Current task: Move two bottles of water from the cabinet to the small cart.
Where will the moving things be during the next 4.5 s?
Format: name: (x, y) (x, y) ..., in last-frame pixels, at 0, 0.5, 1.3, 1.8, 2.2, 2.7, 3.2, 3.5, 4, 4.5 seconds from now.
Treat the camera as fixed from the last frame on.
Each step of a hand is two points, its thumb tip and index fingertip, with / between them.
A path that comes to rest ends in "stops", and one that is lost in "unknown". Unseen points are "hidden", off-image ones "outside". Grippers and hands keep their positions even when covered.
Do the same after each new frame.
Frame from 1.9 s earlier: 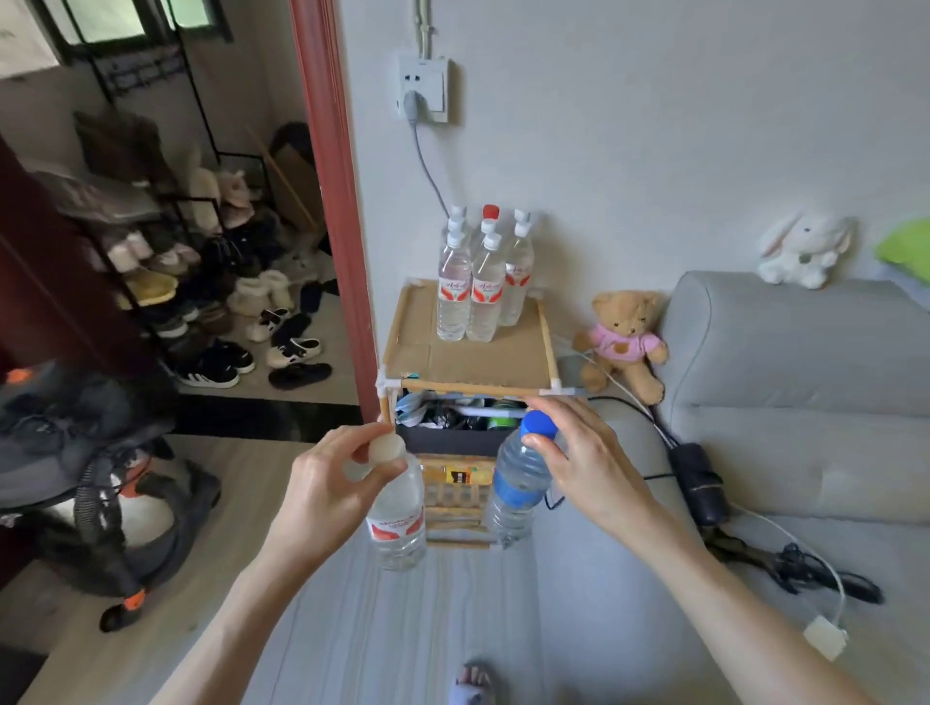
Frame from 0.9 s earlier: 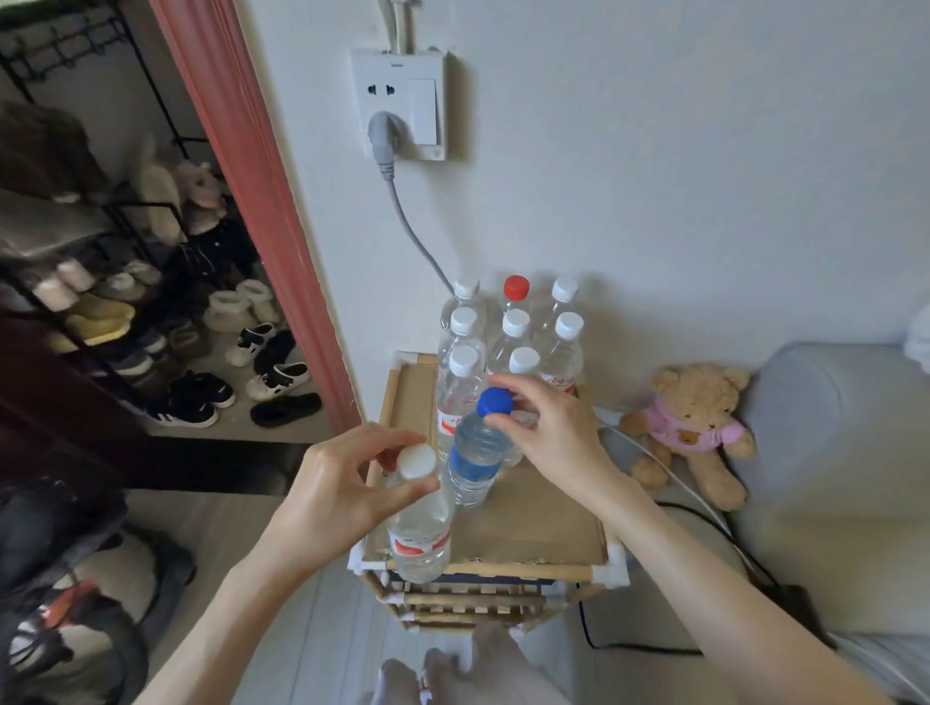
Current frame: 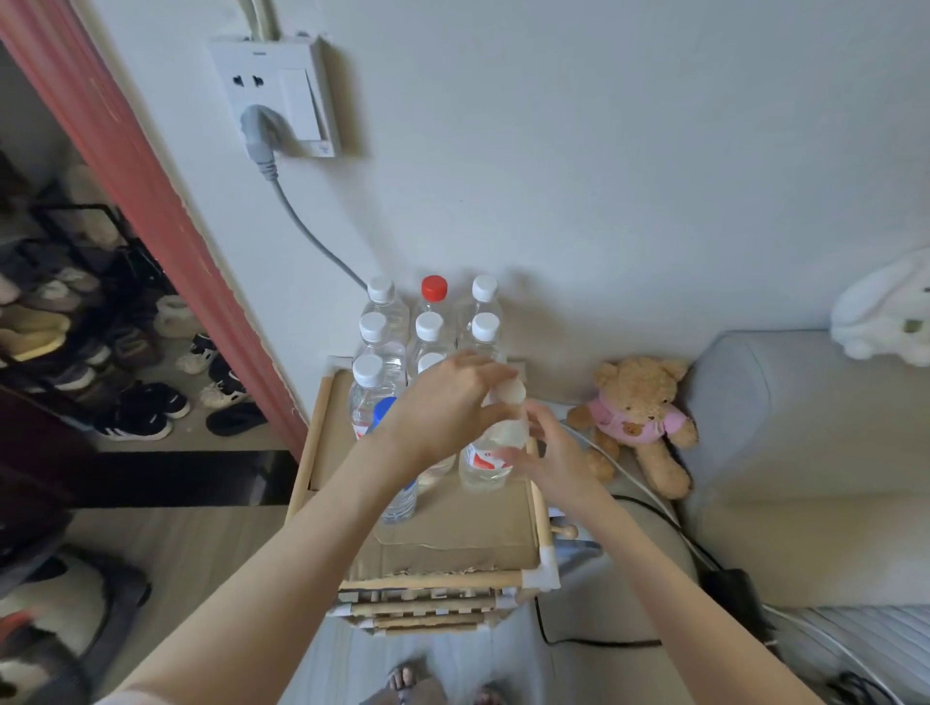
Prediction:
blue-capped water bottle with blue label: (395, 472) (390, 468) (369, 476) (380, 475) (376, 472) (380, 470) stops
white-capped water bottle with red label: (493, 440) (482, 415) (483, 427) (493, 429) (485, 426) (483, 419) stops
left hand: (521, 402)/(516, 368) (409, 430)/(413, 388) (359, 422)/(387, 390) (373, 431)/(392, 388) (376, 432)/(384, 386) (393, 432)/(385, 393) (380, 432)/(384, 392) (384, 468)/(357, 411) (402, 509)/(368, 476) (401, 504)/(370, 472)
right hand: (487, 448)/(505, 412) (476, 423)/(491, 386) (499, 392)/(485, 353) (506, 398)/(498, 363) (488, 402)/(495, 363) (490, 389)/(492, 359) (484, 410)/(494, 365) (481, 441)/(504, 404) (467, 461)/(501, 427) (469, 453)/(495, 423)

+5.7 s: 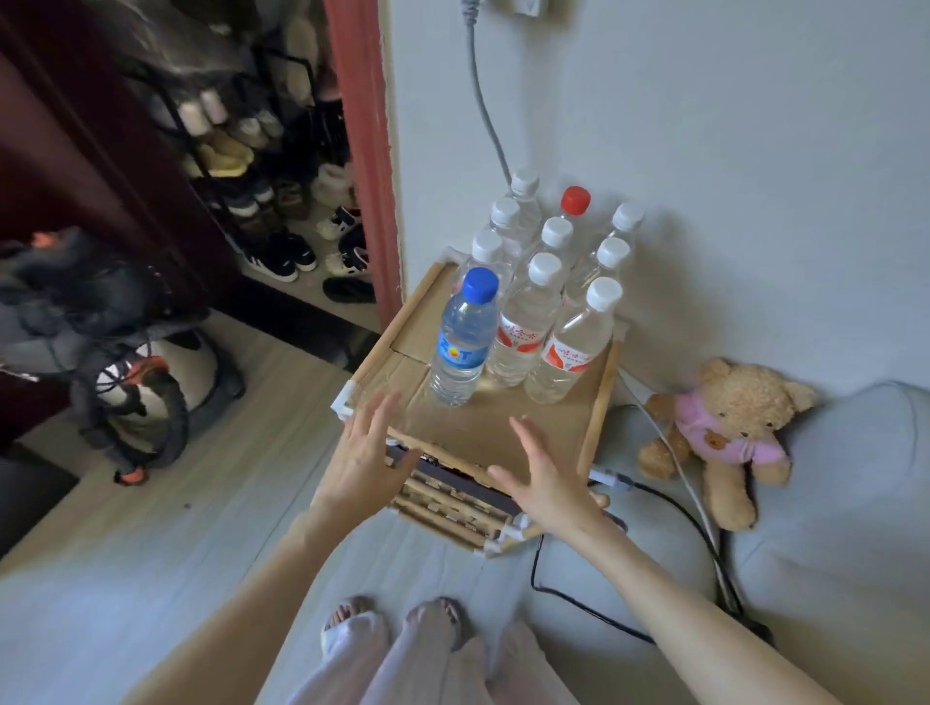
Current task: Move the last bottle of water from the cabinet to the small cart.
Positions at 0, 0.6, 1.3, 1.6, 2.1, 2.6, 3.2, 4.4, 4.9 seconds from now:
left hand: (418, 451)/(398, 387) outside unknown
right hand: (490, 463)/(512, 411) outside unknown

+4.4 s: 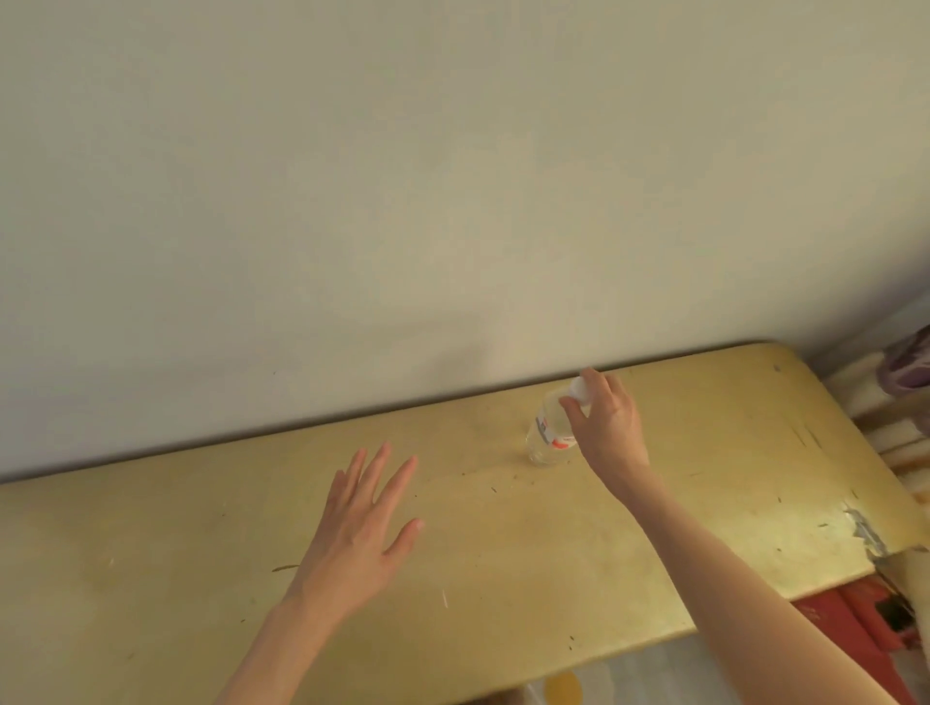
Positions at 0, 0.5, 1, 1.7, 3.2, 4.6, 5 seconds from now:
white-capped water bottle with red label: (557, 426) (561, 517) outside hidden hidden hidden hidden
left hand: (423, 521)/(409, 450) (449, 579)/(460, 479) outside unknown
right hand: (572, 399)/(582, 383) (592, 512)/(614, 475) outside unknown

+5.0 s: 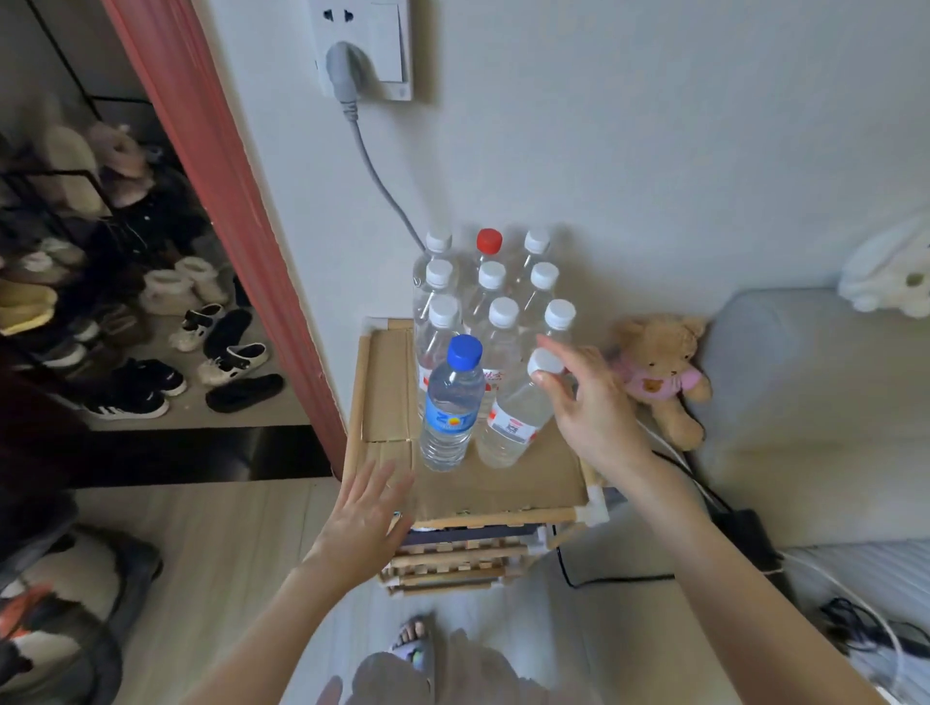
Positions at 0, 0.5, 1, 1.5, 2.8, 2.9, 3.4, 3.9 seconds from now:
left hand: (409, 513)/(407, 480) (411, 501)/(403, 480) (414, 502)/(406, 477) (414, 495)/(405, 480) (414, 498)/(405, 479) (412, 505)/(406, 480) (445, 472)/(427, 424) (449, 448)/(425, 417)
right hand: (537, 373)/(535, 332) (495, 371)/(525, 337) (519, 374)/(522, 345) (507, 374)/(525, 349) (485, 445)/(517, 410) (484, 445)/(516, 410) (491, 451)/(515, 410) (490, 448)/(508, 415)

